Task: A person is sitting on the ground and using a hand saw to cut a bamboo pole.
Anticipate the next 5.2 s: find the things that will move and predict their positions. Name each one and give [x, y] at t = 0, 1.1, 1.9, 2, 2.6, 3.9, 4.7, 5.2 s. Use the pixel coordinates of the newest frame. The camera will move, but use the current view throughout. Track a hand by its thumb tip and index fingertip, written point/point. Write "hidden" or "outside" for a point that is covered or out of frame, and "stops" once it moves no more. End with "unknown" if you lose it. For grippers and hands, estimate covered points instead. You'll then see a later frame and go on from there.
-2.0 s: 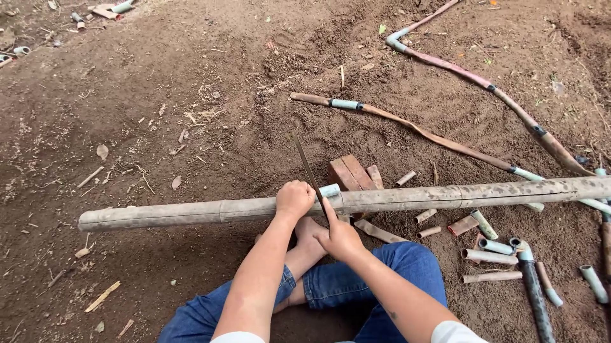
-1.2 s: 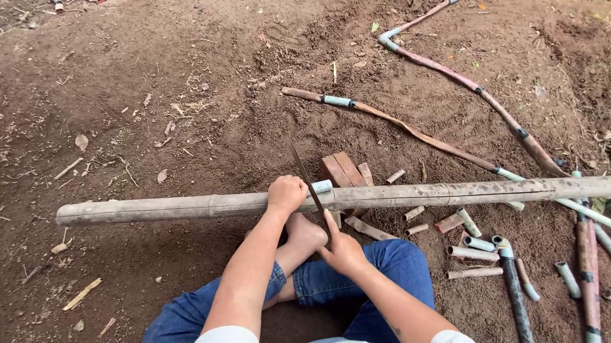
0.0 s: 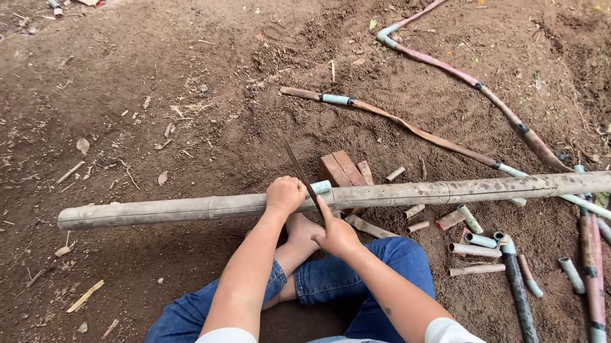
thin hacksaw blade: [303, 176] [303, 172] [309, 184] [308, 185] [308, 185] [301, 172] [306, 185] [310, 190]
right hand: [316, 236]/[322, 198] [310, 229]/[318, 191] [320, 251]/[327, 213] [322, 249]/[327, 214] [322, 254]/[329, 213] [307, 233]/[317, 198] [323, 256]/[330, 213] [323, 256]/[331, 221]

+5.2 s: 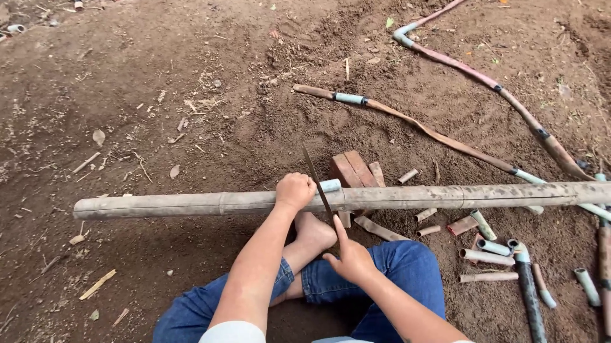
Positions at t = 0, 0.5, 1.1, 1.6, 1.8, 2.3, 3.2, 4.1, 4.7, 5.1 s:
thin hacksaw blade: [319, 187] [319, 187] [318, 186] [317, 185] [311, 170] [312, 180] [314, 182] [321, 183] [323, 181] [322, 175]
right hand: [329, 254]/[339, 219] [328, 255]/[338, 221] [327, 256]/[337, 215] [323, 255]/[336, 213] [318, 234]/[327, 195] [326, 247]/[332, 207] [336, 233]/[331, 208] [340, 235]/[337, 203] [343, 231]/[339, 206] [344, 231]/[340, 205]

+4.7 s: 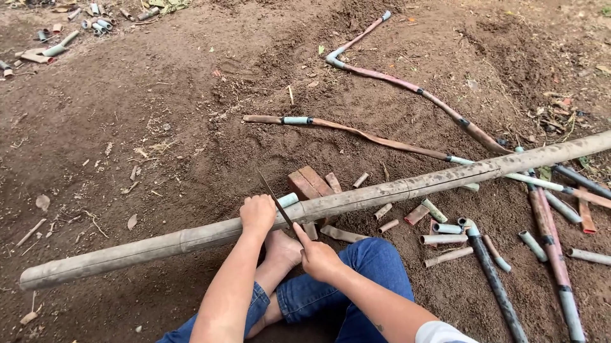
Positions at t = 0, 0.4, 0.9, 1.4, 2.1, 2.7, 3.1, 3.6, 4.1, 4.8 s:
right hand: [304, 249]/[297, 224] [305, 247]/[298, 223] [309, 258]/[304, 229] [310, 257]/[302, 232] [297, 254]/[294, 216] [289, 243]/[293, 212] [297, 261]/[300, 224] [299, 262]/[301, 228] [297, 275]/[301, 238] [287, 255]/[291, 220]

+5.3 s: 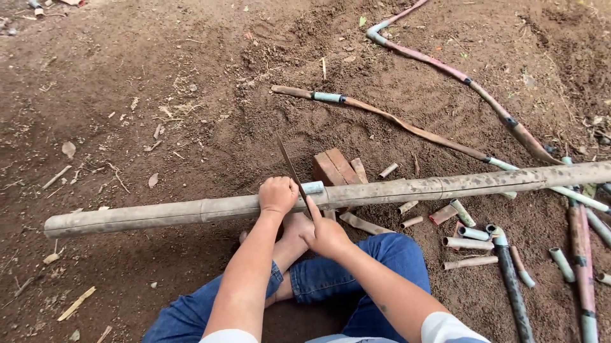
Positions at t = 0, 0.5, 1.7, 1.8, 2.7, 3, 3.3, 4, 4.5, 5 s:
thin hacksaw blade: [293, 171] [297, 180] [296, 176] [301, 186] [298, 178] [302, 186] [298, 179] [302, 189] stops
right hand: [305, 232]/[311, 198] [305, 243]/[314, 204] [305, 241]/[314, 200] [312, 261]/[320, 218] [303, 239]/[312, 204] [312, 258]/[322, 217] [306, 249]/[317, 207] [312, 260]/[322, 218] [310, 258]/[319, 219] [310, 260]/[318, 222]

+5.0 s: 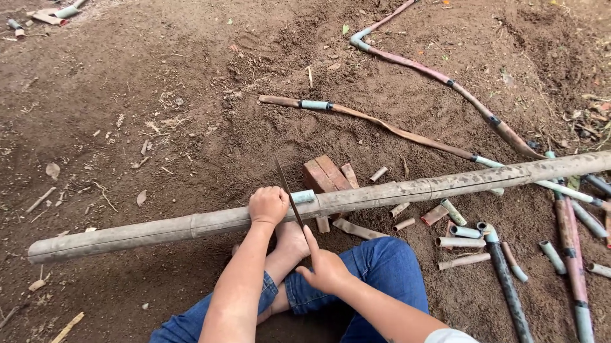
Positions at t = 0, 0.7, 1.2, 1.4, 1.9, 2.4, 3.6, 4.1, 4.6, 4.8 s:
thin hacksaw blade: [289, 193] [285, 187] [286, 190] [281, 182] [282, 185] [280, 183] [285, 189] stops
right hand: [301, 267]/[308, 228] [296, 253]/[305, 211] [299, 255]/[304, 217] [290, 243]/[298, 206] [290, 242]/[298, 206] [292, 243]/[299, 202] [298, 259]/[305, 218] stops

